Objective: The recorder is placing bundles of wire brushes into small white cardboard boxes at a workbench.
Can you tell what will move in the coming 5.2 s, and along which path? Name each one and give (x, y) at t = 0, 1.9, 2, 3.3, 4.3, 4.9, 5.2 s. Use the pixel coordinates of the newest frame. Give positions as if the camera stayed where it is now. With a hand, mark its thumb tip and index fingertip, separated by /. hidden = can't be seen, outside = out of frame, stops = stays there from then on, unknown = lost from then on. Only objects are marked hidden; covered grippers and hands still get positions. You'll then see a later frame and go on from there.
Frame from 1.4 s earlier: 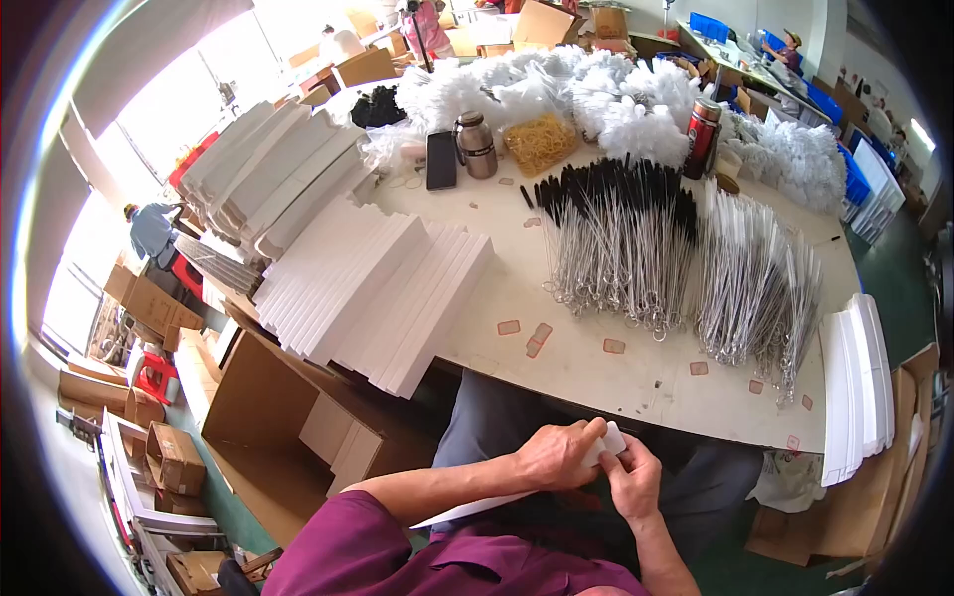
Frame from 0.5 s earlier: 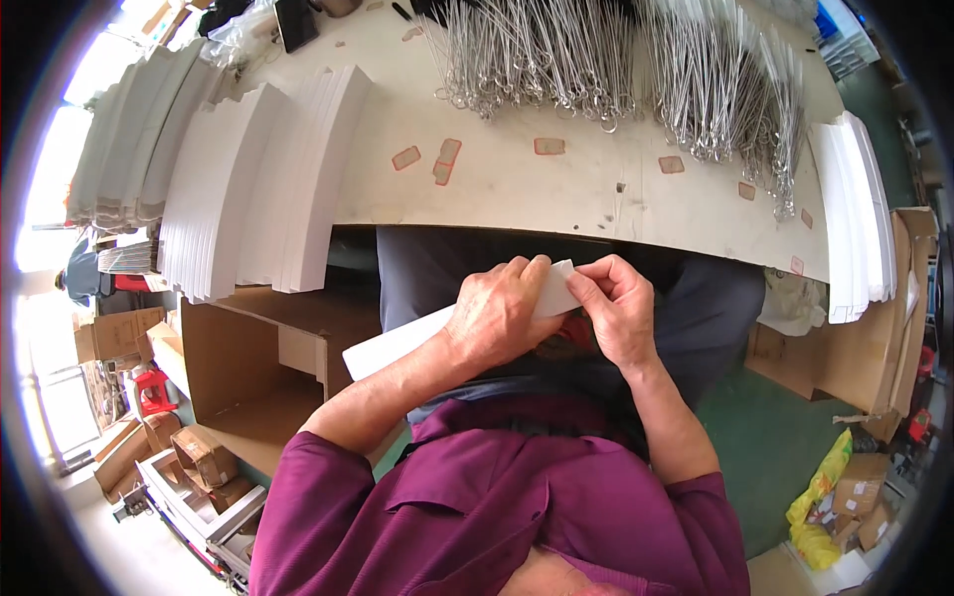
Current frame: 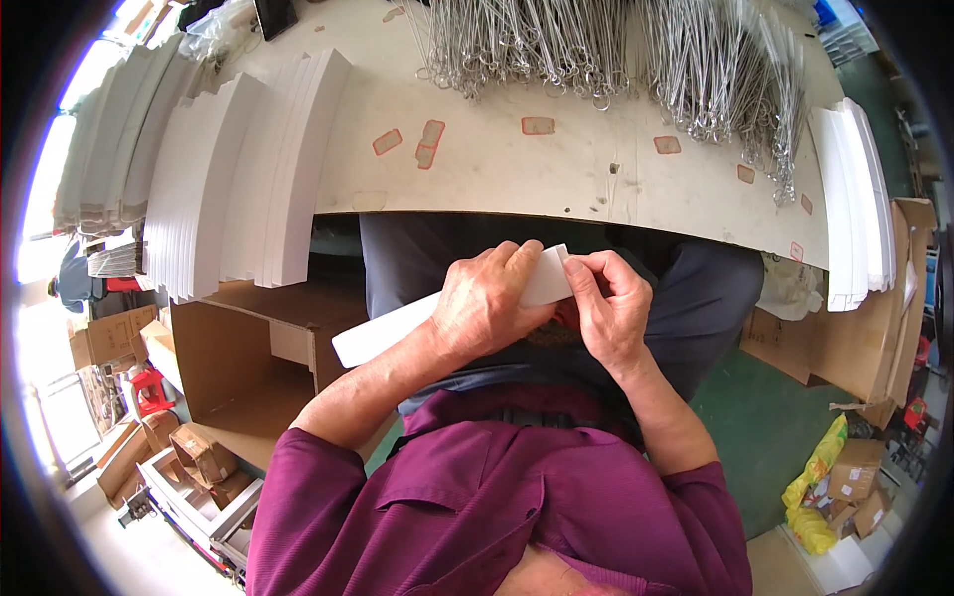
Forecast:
long white cardboard box: (450, 310) (510, 175) (509, 173) (498, 170) stops
bunch of black-bristled wire brushes: hidden hidden hidden outside (795, 172) (760, 178) (763, 176)
left hand: (544, 299)/(538, 247) (510, 131)/(506, 92) (505, 112)/(499, 79) outside (654, 235)/(650, 239) (694, 145)/(684, 135) (717, 99)/(714, 99)
right hand: (568, 262)/(567, 266) (639, 189)/(656, 165) (638, 189)/(656, 166) (508, 69)/(528, 23) (779, 171)/(749, 152) (753, 179)/(729, 168) (755, 180)/(731, 169)

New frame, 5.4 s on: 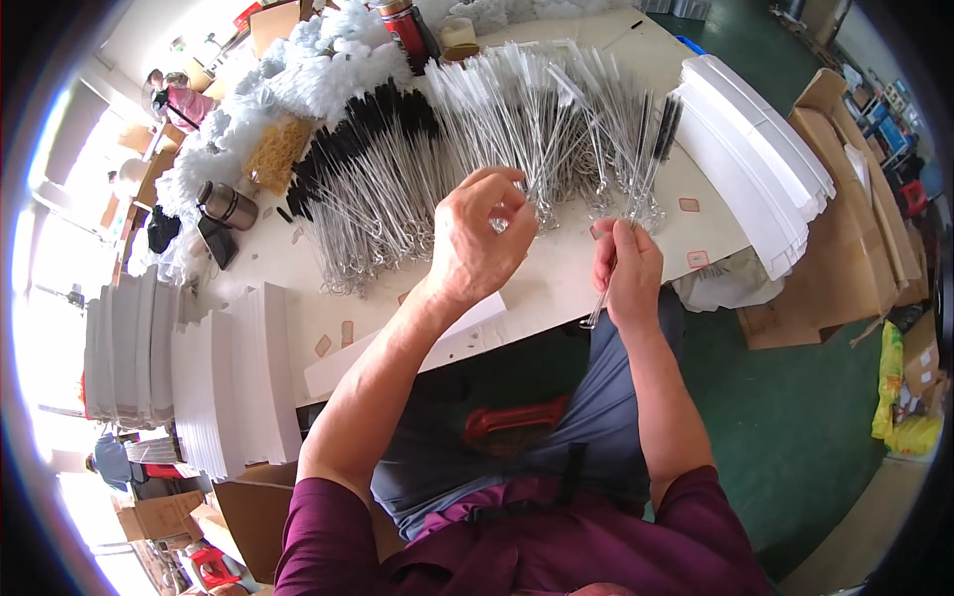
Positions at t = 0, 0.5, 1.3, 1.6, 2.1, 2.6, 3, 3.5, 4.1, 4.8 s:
long white cardboard box: (405, 343) (405, 343) (405, 343) (405, 343) (405, 343) (405, 343) (405, 343) (405, 343) (251, 320) (240, 341)
bunch of black-bristled wire brushes: (632, 212) (570, 178) (443, 318) (471, 316) (479, 322) (475, 333) (448, 358) (501, 326) (500, 327) (452, 391)
bunch of white-bristled wire brushes: (519, 171) (470, 178) (414, 328) (442, 338) (442, 324) (454, 327) (437, 358) (486, 317) (482, 317) (441, 394)
left hand: (519, 205)/(516, 206) (378, 210)/(389, 219) (249, 233)/(270, 253) (318, 254)/(327, 265) (346, 266)/(349, 270) (407, 346)/(403, 329) (438, 347)/(457, 353) (417, 367)/(383, 328) (296, 361)/(298, 348) (261, 339)/(277, 311)
right hand: (618, 219)/(594, 227) (563, 165)/(542, 176) (458, 312)/(448, 357) (497, 342)/(481, 372) (506, 349)/(490, 376) (500, 350)/(496, 389) (483, 379)/(486, 410) (510, 343)/(505, 350) (510, 347)/(503, 356) (472, 412)/(476, 413)

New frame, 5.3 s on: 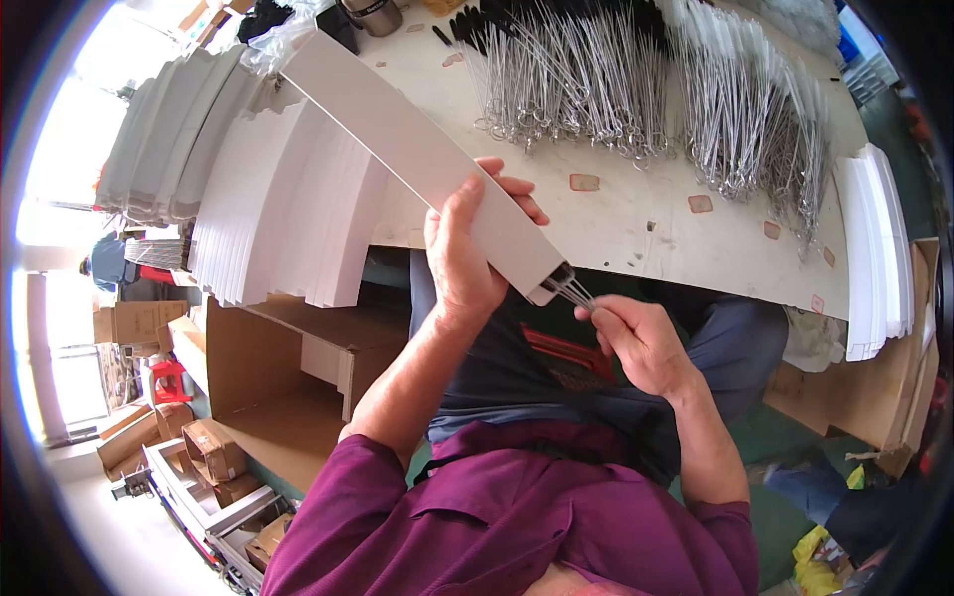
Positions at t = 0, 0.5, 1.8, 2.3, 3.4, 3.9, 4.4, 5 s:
long white cardboard box: (425, 161) (498, 214) (499, 326) (492, 336) (502, 337) (497, 341) (488, 345) (484, 346)
bunch of black-bristled wire brushes: (572, 289) hidden (599, 308) hidden hidden hidden hidden hidden
bunch of white-bristled wire brushes: (569, 295) hidden (604, 315) hidden hidden hidden hidden hidden
left hand: (468, 178)/(498, 162) (551, 310)/(554, 288) (546, 333)/(546, 286) (552, 342)/(547, 295) (561, 343)/(576, 279) (556, 345)/(575, 293) (555, 349)/(567, 292) (557, 341)/(553, 297)
right hand: (595, 313)/(585, 311) (588, 317)/(596, 280) (625, 284)/(615, 295) (587, 296)/(594, 280) (594, 315)/(581, 319) (591, 321)/(590, 295) (575, 330)/(580, 300) (571, 310)/(564, 302)

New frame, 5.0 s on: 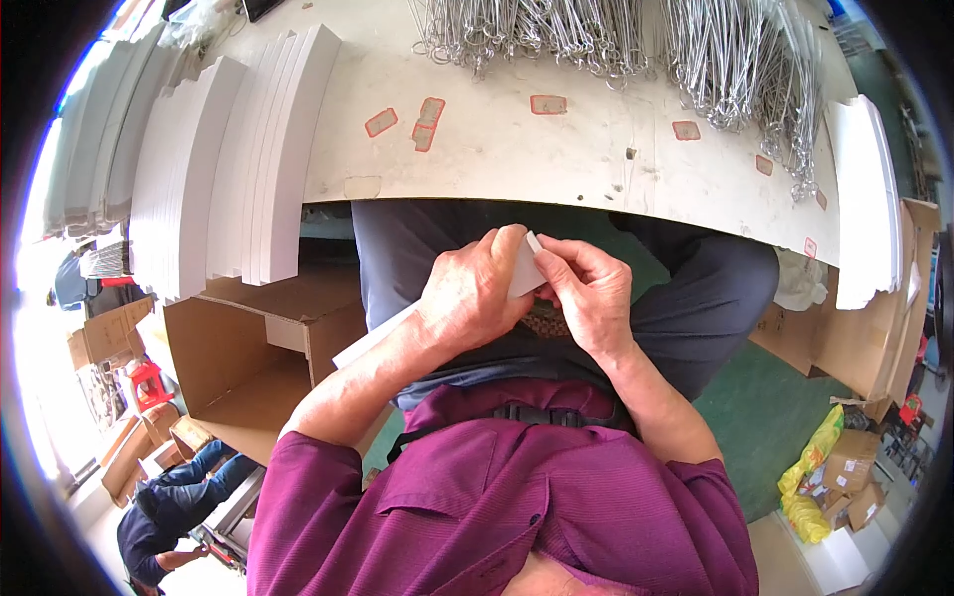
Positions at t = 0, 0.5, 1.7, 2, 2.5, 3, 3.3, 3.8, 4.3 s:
long white cardboard box: (444, 302) (447, 300) (449, 297) (437, 300) (447, 315) (194, 174) stops
left hand: (527, 288)/(519, 237) (528, 289)/(524, 238) (527, 282)/(524, 229) (521, 278)/(522, 225) (473, 306)/(459, 262) (224, 150)/(212, 135) (247, 139)/(230, 108) (458, 145)/(454, 114) (452, 144)/(452, 116)
right hand: (541, 253)/(532, 243) (555, 247)/(552, 258) (518, 283)/(537, 233) (520, 277)/(533, 227) (561, 227)/(560, 188) (580, 190)/(569, 188) (586, 204)/(578, 202) (830, 267)/(853, 256) (830, 273)/(853, 264)

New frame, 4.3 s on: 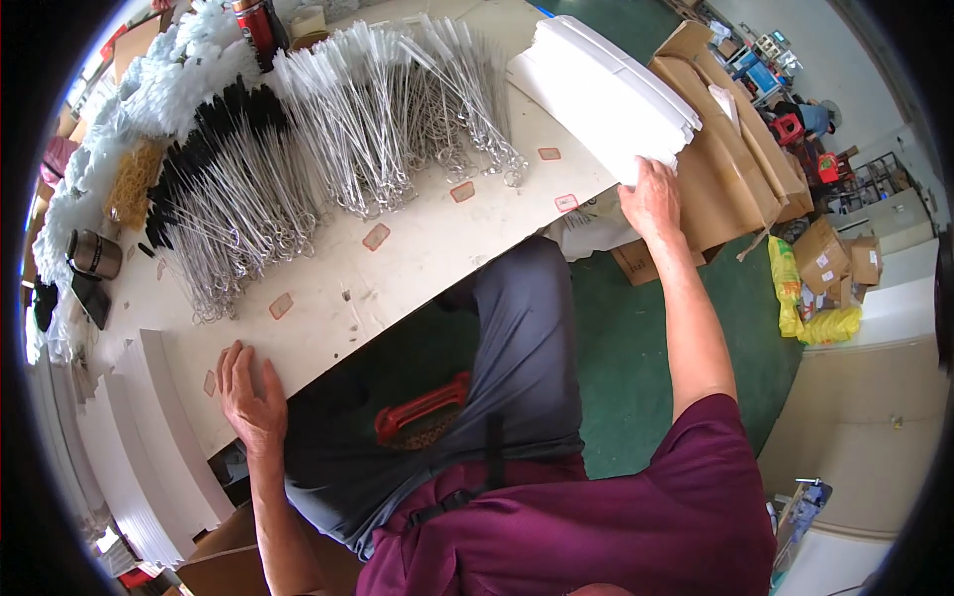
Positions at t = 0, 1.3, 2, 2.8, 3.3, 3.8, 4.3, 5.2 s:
long white cardboard box: (599, 107) (418, 138) (306, 389) (301, 397) (294, 389) (297, 382) (305, 376) (310, 333)
left hand: (259, 366)/(245, 349) (288, 382)/(271, 360) (374, 360)/(354, 318) (353, 359)/(332, 319) (357, 368)/(335, 318) (357, 365)/(336, 318) (368, 359)/(349, 313) (308, 370)/(272, 322)
right hand: (625, 186)/(639, 156) (531, 232)/(548, 172) (420, 345)/(374, 301) (396, 340)/(394, 294) (397, 321)/(393, 311) (402, 322)/(399, 284) (388, 344)/(351, 297) (390, 312)/(355, 266)

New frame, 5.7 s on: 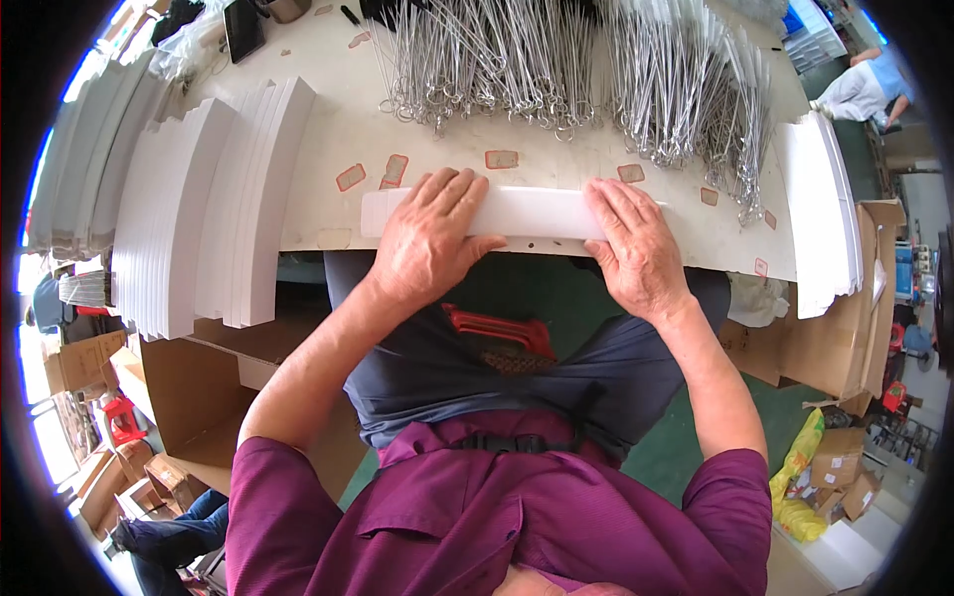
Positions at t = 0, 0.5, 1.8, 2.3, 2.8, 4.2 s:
long white cardboard box: (514, 213) (522, 213) (471, 305) (465, 316) (458, 343) (430, 341)
left hand: (496, 245)/(483, 177) (458, 250)/(443, 173) (513, 319)/(502, 257) (507, 321)/(493, 265) (519, 325)/(519, 264) (516, 322)/(512, 276)
right hand: (588, 250)/(595, 189) (590, 249)/(607, 187) (571, 287)/(595, 254) (535, 298)/(555, 255) (529, 311)/(521, 315) (535, 285)/(536, 289)

